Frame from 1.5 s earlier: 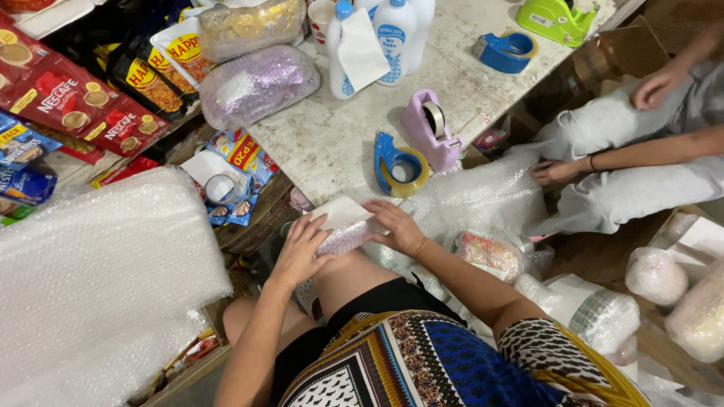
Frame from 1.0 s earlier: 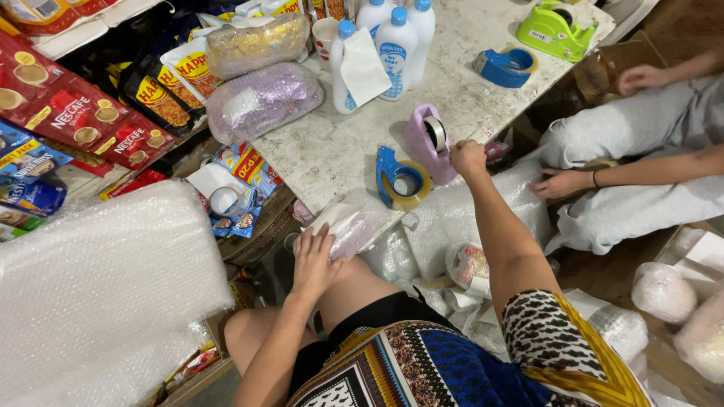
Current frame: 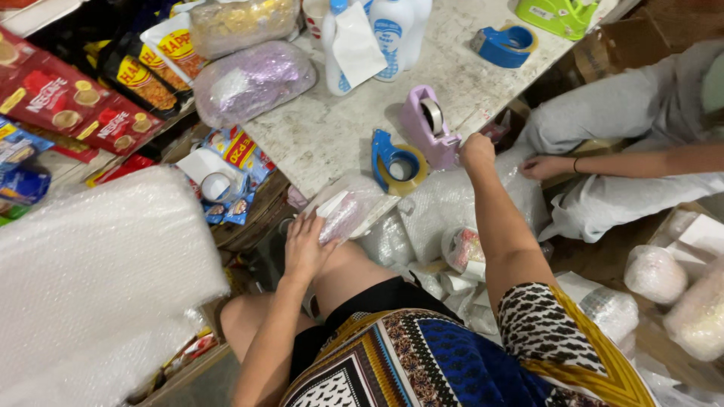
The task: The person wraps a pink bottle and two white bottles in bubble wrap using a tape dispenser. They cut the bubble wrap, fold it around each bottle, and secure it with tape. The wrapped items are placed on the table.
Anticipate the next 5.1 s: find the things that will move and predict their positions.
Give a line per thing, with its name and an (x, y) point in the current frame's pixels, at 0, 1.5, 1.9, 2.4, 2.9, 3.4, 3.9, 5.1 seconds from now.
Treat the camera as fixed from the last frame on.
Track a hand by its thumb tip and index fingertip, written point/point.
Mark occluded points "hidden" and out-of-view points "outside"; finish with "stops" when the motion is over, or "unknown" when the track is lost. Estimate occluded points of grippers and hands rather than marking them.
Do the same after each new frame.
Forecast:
bubble-wrapped pink bottle with white label: (345, 210) (337, 214) (340, 214) (335, 214) (335, 215) (340, 212) (341, 214) (373, 224)
left hand: (336, 241)/(322, 220) (337, 240)/(332, 230) (340, 233)/(318, 206) (336, 237)/(314, 203) (337, 240)/(310, 201) (343, 242)/(316, 201) (341, 241)/(315, 202) (347, 239)/(336, 231)
right hand: (462, 150)/(470, 149) (361, 221)/(355, 198) (441, 141)/(440, 139) (448, 133)/(454, 136) (463, 166)/(465, 165) (366, 223)/(375, 228) (361, 234)/(373, 235) (392, 227)/(377, 209)

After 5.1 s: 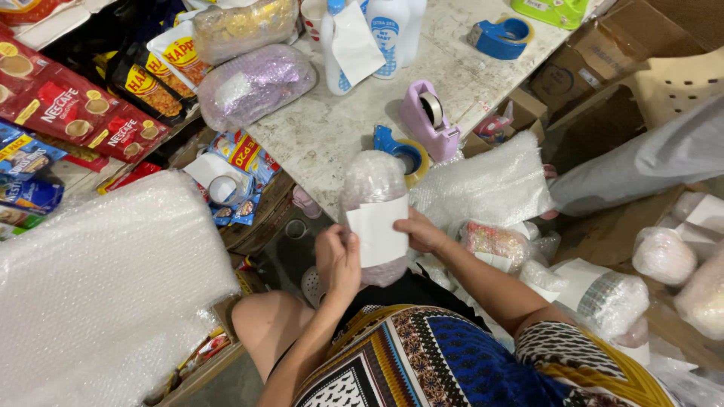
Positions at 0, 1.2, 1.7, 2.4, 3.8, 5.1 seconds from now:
bubble-wrapped pink bottle with white label: (377, 219) (593, 334) (568, 344) (568, 344) hidden hidden
white baby powder bottle with blue cap: (337, 50) (337, 50) (337, 50) (337, 50) (334, 60) (350, 191)
white paper slip: (356, 45) (356, 45) (356, 45) (356, 45) (349, 72) (351, 190)
left hand: (352, 236)/(341, 228) (303, 277)/(309, 273) (306, 277)/(312, 273) (305, 277)/(310, 274) (285, 288)/(279, 287) (341, 183)/(322, 149)
right hand: (396, 222)/(380, 205) (583, 307)/(599, 253) (534, 284)/(535, 269) (569, 276)/(574, 267) (328, 30)/(325, 17) (358, 194)/(358, 188)

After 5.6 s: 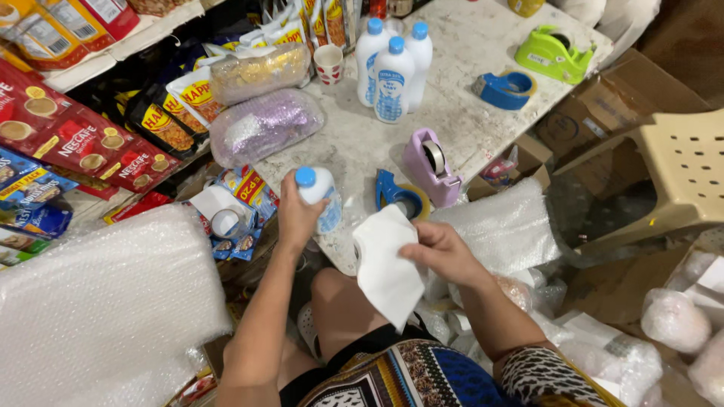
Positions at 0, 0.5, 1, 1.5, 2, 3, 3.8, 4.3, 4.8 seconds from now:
white baby powder bottle with blue cap: (318, 200) (321, 197) (321, 197) (321, 197) (321, 197) (321, 197) (322, 188) (318, 185) (309, 190)
white baby powder bottle with blue cap: (393, 81) (393, 81) (393, 81) (393, 81) (396, 78) (334, 126) (288, 159) (293, 162) (288, 166)
white paper slip: (388, 265) (374, 275) (371, 307) (363, 296) stops
left hand: (329, 204)/(305, 173) (295, 231)/(289, 224) (340, 316)/(339, 292) (312, 317)/(306, 303) (361, 293)/(364, 285) (337, 260)/(321, 243) (330, 210)/(279, 187) (326, 211)/(278, 176) (244, 278)/(213, 255)
right hand: (402, 252)/(397, 247) (373, 254)/(374, 255) (361, 294)/(367, 285) (395, 258)/(395, 250) (393, 97)/(393, 84) (341, 106)/(332, 87) (297, 153)/(284, 135) (335, 150)/(316, 157) (382, 229)/(381, 201)

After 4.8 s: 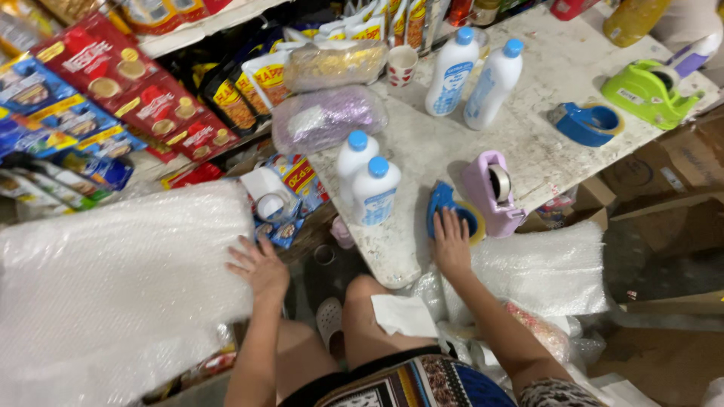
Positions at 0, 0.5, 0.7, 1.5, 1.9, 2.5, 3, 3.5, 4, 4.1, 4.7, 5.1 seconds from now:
single clear bubble wrap sheet: hidden hidden hidden hidden hidden (242, 317) (238, 300) (232, 316) (261, 266) (281, 277) (348, 275) (372, 295)
stack of bubble wrap sheets: (119, 277) (119, 277) (137, 277) (152, 287) (157, 328) (149, 338) (150, 333) (148, 344) outside outside (56, 370) (56, 370)
left hand: (284, 263)/(259, 235) (252, 298)/(211, 290) (223, 303)/(197, 320) (193, 374)/(204, 358) (247, 366)/(176, 349) (188, 376)/(132, 366) (207, 368)/(144, 359) (172, 389)/(108, 388) (83, 392)/(4, 390) (49, 395)/outside (244, 282)/(230, 276) (292, 319)/(280, 299)
right hand: (429, 241)/(435, 212) (384, 269)/(382, 250) (360, 305)/(355, 293) (277, 297)/(270, 269) (259, 325)/(251, 310) (251, 326)/(252, 327) (239, 339)/(240, 341) (239, 329)/(231, 312) (334, 264)/(326, 251) (347, 261)/(338, 249) (422, 253)/(404, 232) (474, 207)/(474, 195)

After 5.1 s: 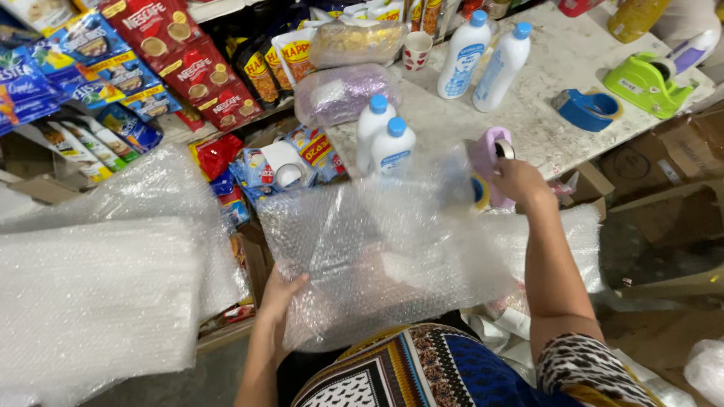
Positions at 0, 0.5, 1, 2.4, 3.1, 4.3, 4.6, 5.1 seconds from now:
white baby powder bottle with blue cap: (393, 150) (394, 157) (421, 153) (499, 131) (427, 190) (409, 200) (407, 203) (415, 192)
white baby powder bottle with blue cap: (372, 128) (372, 128) (377, 130) (326, 267) (387, 208) (390, 223) (409, 179) (395, 197)
single clear bubble wrap sheet: (379, 260) (417, 190) stops
left hand: (304, 274)/(293, 257) (297, 258)/(275, 236) (390, 141)/(362, 104) (317, 246)/(312, 233) (387, 176)/(385, 177) (396, 189)/(394, 195) (400, 202)/(400, 207) (410, 192)/(394, 184)
right hand: (482, 174)/(483, 164) (395, 169)/(399, 136) (416, 169)/(423, 146) (494, 139)/(503, 117) (433, 176)/(425, 180) (410, 182)/(411, 182) (417, 199)/(417, 197) (424, 187)/(418, 190)

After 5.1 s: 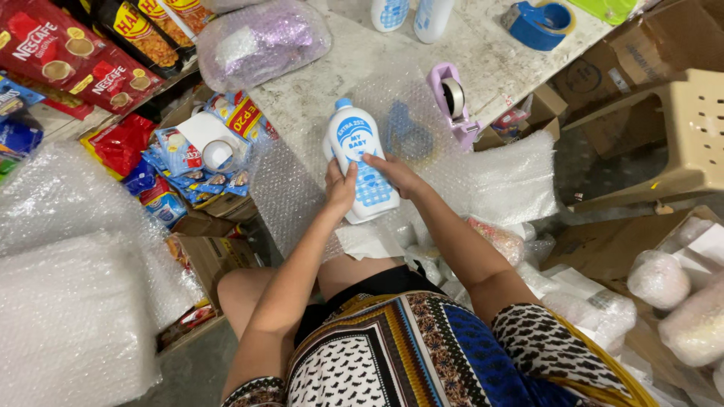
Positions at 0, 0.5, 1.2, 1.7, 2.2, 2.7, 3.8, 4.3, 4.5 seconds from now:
white baby powder bottle with blue cap: (361, 161) (353, 164) (358, 167) (361, 168) (354, 171) (351, 175) (351, 167) (339, 174) (335, 171)
white baby powder bottle with blue cap: (343, 167) (344, 182) (348, 183) (344, 184) (336, 181) hidden hidden hidden hidden
single clear bubble wrap sheet: (356, 167) (356, 167) (356, 167) (351, 174) (378, 157) (384, 162) (379, 157) (347, 174) (340, 170)
left hand: (353, 164)/(336, 157) (350, 168)/(333, 170) (354, 171)/(341, 176) (277, 209)/(224, 210) (350, 182)/(331, 159) (356, 178)/(345, 156) (386, 188)/(364, 154) (359, 196)/(352, 165) (337, 188)/(325, 154)
right hand: (366, 157)/(363, 159) (359, 152)/(358, 156) (363, 158)/(364, 163) (363, 167)/(367, 164) (357, 172)/(361, 167) (364, 177)/(362, 167) (419, 140)/(444, 116) (357, 188)/(355, 163) (340, 206)/(354, 160)

